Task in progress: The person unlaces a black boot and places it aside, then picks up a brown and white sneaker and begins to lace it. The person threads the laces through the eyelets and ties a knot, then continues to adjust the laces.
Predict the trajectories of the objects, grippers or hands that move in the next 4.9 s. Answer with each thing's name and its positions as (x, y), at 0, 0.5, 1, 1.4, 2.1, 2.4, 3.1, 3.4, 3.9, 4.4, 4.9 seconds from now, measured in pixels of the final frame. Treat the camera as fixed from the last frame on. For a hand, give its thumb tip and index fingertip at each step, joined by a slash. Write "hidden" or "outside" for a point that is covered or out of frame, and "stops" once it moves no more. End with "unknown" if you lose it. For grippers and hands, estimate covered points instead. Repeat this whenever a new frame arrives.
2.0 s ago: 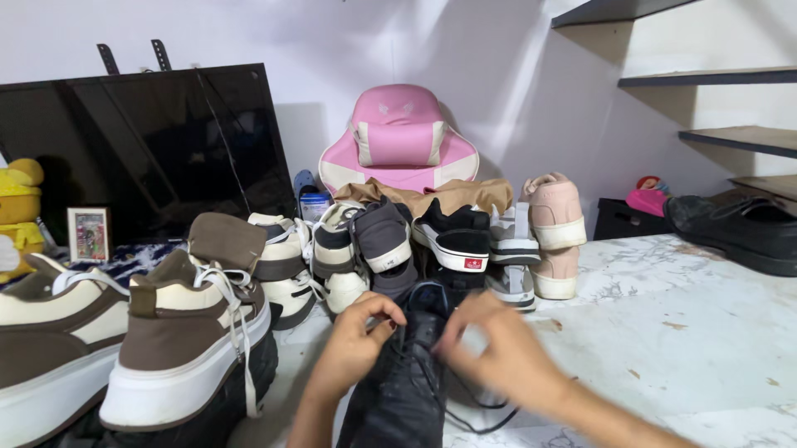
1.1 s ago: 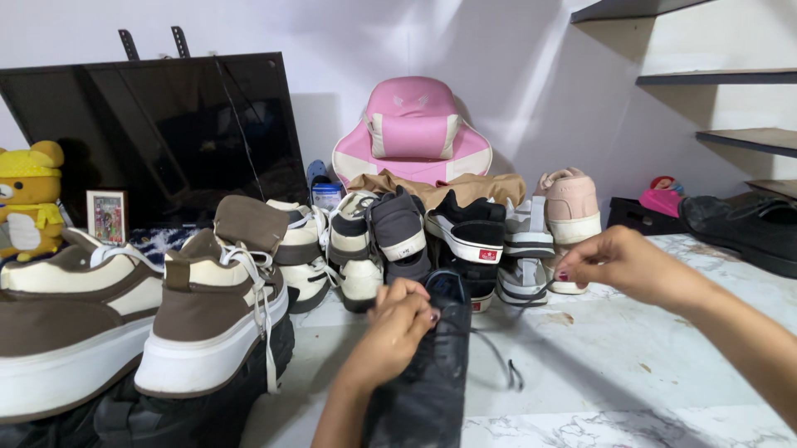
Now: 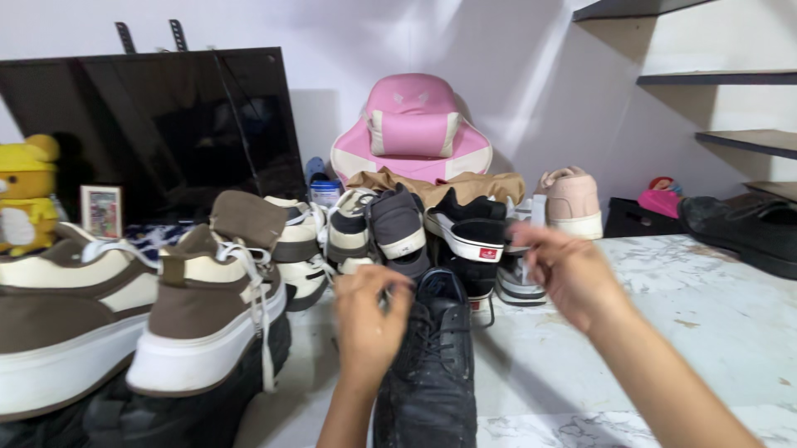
black shoelace: (455, 321) (462, 346) (463, 349) (463, 345) (457, 343) (454, 345) (459, 345) (456, 346) (454, 344) (455, 342) (459, 348)
left hand: (405, 290)/(405, 285) (440, 308)/(438, 302) (443, 309)/(439, 306) (444, 309)/(440, 310) (437, 330)/(445, 314) stops
right hand: (537, 250)/(520, 236) (468, 323)/(468, 313) (476, 336)/(477, 335) (475, 328)/(476, 332) (464, 339)/(464, 329) (459, 341)/(457, 308) (474, 332)/(471, 321) (473, 338)/(471, 328) (468, 338)/(474, 334) (479, 342)/(465, 323) (470, 337)/(470, 334)

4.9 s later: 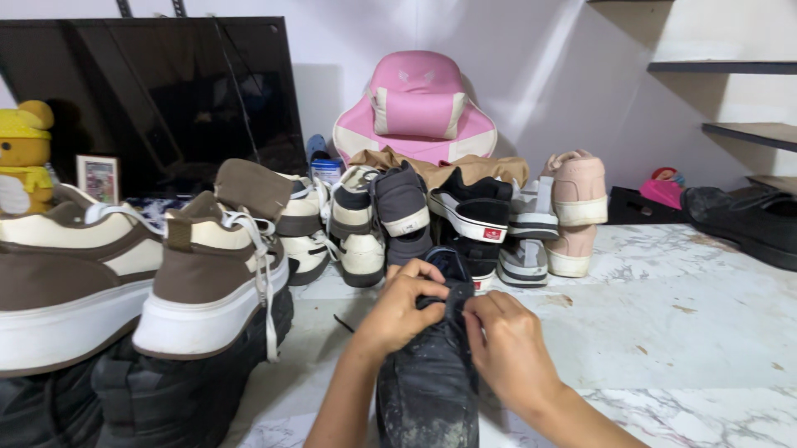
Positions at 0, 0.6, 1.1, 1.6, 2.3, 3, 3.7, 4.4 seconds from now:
left hand: (441, 311)/(445, 296) (442, 312)/(448, 303) (451, 319)/(449, 304) (454, 313)/(450, 306) (450, 319)/(449, 314) (453, 299)/(453, 292) (457, 301)/(455, 297) (446, 317)/(450, 298)
right hand: (469, 315)/(470, 313) (481, 333)/(468, 316) (465, 300)/(464, 298) (474, 315)/(473, 317) (476, 322)/(475, 320) (481, 303)/(478, 300) (476, 307)/(479, 314) (459, 313)/(460, 283)

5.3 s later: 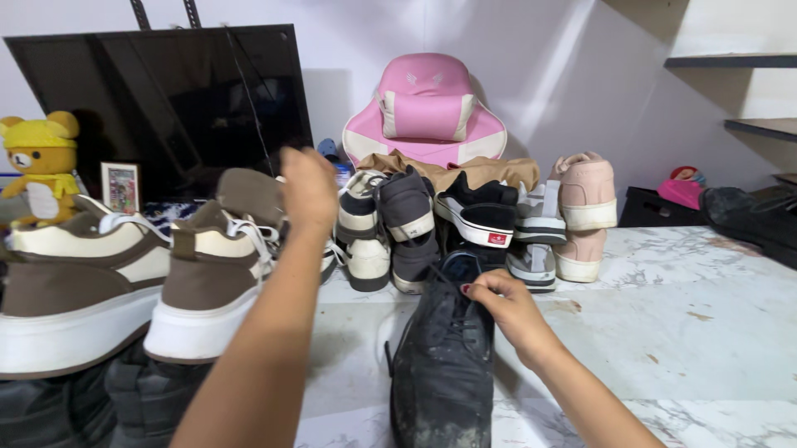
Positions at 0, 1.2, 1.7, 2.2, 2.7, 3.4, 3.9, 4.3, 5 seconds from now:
black leather shoe: (446, 355) (462, 352) (461, 354) (453, 356) (453, 356) (453, 356) (453, 356) (453, 356) (467, 370)
black shoelace: (430, 276) (456, 283) (445, 299) (443, 284) (451, 324) (459, 318) (457, 315) (458, 318) (456, 328)
left hand: (324, 173)/(321, 171) (442, 264)/(442, 263) (422, 243)/(437, 249) (453, 251)/(453, 246) (457, 329)/(505, 311) (362, 298)/(372, 281) (334, 239)/(329, 232) (312, 184)/(303, 196) (433, 303)/(429, 299)
right hand: (466, 290)/(470, 304) (471, 286)/(459, 279) (448, 274)/(440, 297) (455, 277)/(448, 300) (455, 302)/(429, 280) (527, 267)/(513, 258) (570, 279)/(557, 268) (541, 292)/(534, 278) (463, 310)/(456, 305)

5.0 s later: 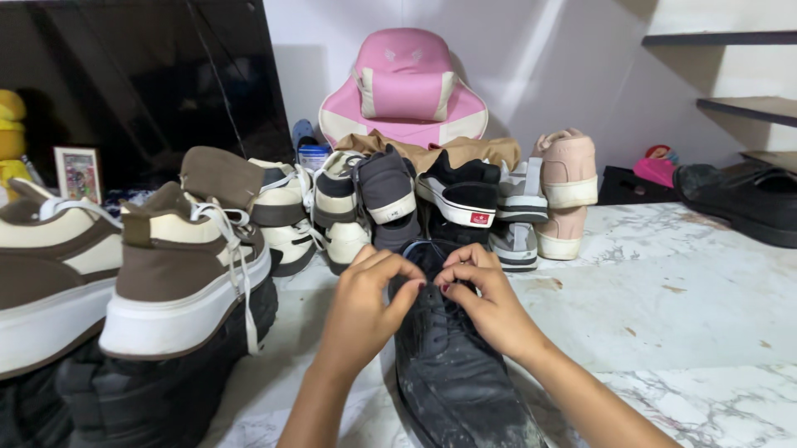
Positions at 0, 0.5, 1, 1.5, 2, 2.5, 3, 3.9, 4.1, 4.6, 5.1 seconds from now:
black shoelace: (440, 311) (443, 312) (445, 314) (466, 304) (479, 269) (475, 307) (488, 289) (479, 302) (479, 305) (475, 298) (473, 297)
left hand: (415, 287)/(412, 283) (427, 302)/(420, 298) (427, 305)/(420, 287) (426, 295)/(422, 298) (425, 294)/(419, 299) (463, 297)/(450, 272) (449, 276)/(444, 272) (441, 286)/(446, 282) (440, 287)/(445, 282) (443, 285)/(447, 279) (441, 291)/(447, 281)
right hand: (446, 292)/(439, 288) (447, 300)/(441, 290) (442, 301)/(436, 291) (484, 288)/(468, 278) (574, 203)/(580, 200) (489, 312)/(479, 301) (585, 246)/(582, 238) (476, 295)/(473, 288) (472, 296)/(471, 290) (469, 294)/(472, 292) (465, 287)/(467, 287)

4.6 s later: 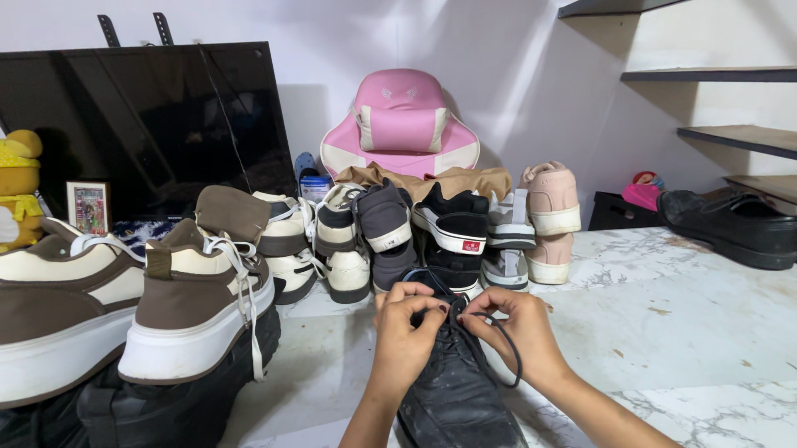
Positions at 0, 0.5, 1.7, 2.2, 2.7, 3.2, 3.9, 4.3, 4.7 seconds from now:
black leather shoe: (452, 373) (450, 373) (442, 378) (439, 364) (447, 348) (464, 339) (466, 348) (443, 351) (443, 351)
black shoelace: (473, 324) (471, 323) (465, 316) (413, 287) (445, 300) (462, 298) (459, 301) (451, 302) (445, 294)
left hand: (441, 311)/(445, 305) (440, 317)/(446, 307) (449, 322)/(451, 312) (338, 223)/(333, 217) (440, 293)/(451, 288) (452, 312)/(454, 288) (437, 303)/(438, 296) (431, 273)/(440, 278) (412, 272)/(419, 263)
right hand: (467, 319)/(470, 317) (463, 313)/(465, 313) (461, 318)/(462, 308) (475, 301)/(459, 301) (465, 271)/(456, 280) (469, 273)/(463, 282) (469, 275)/(462, 280) (477, 277)/(472, 281) (471, 269)/(468, 276)

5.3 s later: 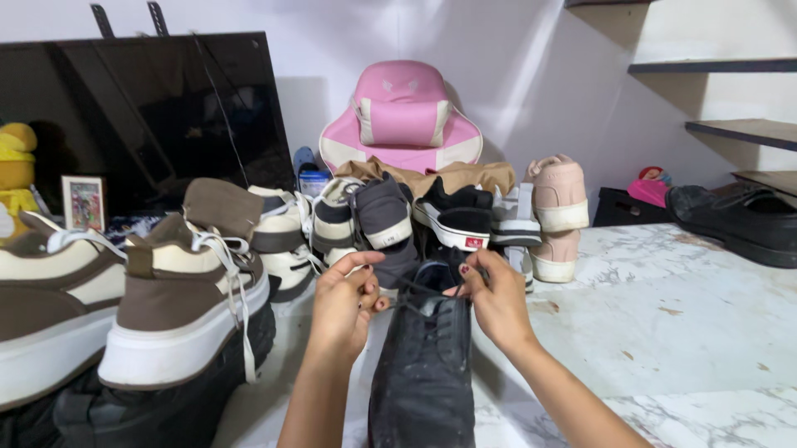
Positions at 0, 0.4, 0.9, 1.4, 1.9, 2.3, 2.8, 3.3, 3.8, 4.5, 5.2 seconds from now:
black leather shoe: (426, 361) (426, 361) (426, 361) (426, 361) (426, 361) (419, 369) (454, 357) (465, 364) (446, 364) stops
black shoelace: (423, 296) (423, 298) (433, 299) (421, 290) (426, 296) (426, 297) (432, 305) (446, 311) (443, 313) (430, 290) (435, 299)
left hand: (373, 269)/(379, 255) (441, 292)/(443, 281) (427, 281)/(438, 282) (428, 285)/(435, 278) (364, 272)/(366, 262) (385, 288)/(389, 292) (402, 303)/(414, 294) (424, 311)/(404, 308) (425, 321)/(412, 323) (408, 279)/(418, 270) (423, 289)/(434, 277)
right hand: (465, 264)/(464, 268) (429, 279)/(423, 276) (461, 310)/(434, 279) (444, 288)/(427, 279) (509, 299)/(506, 310) (470, 308)/(476, 300) (465, 298)/(464, 295) (462, 296)/(462, 296) (470, 284)/(464, 294) (447, 291)/(436, 284) (445, 301)/(431, 286)

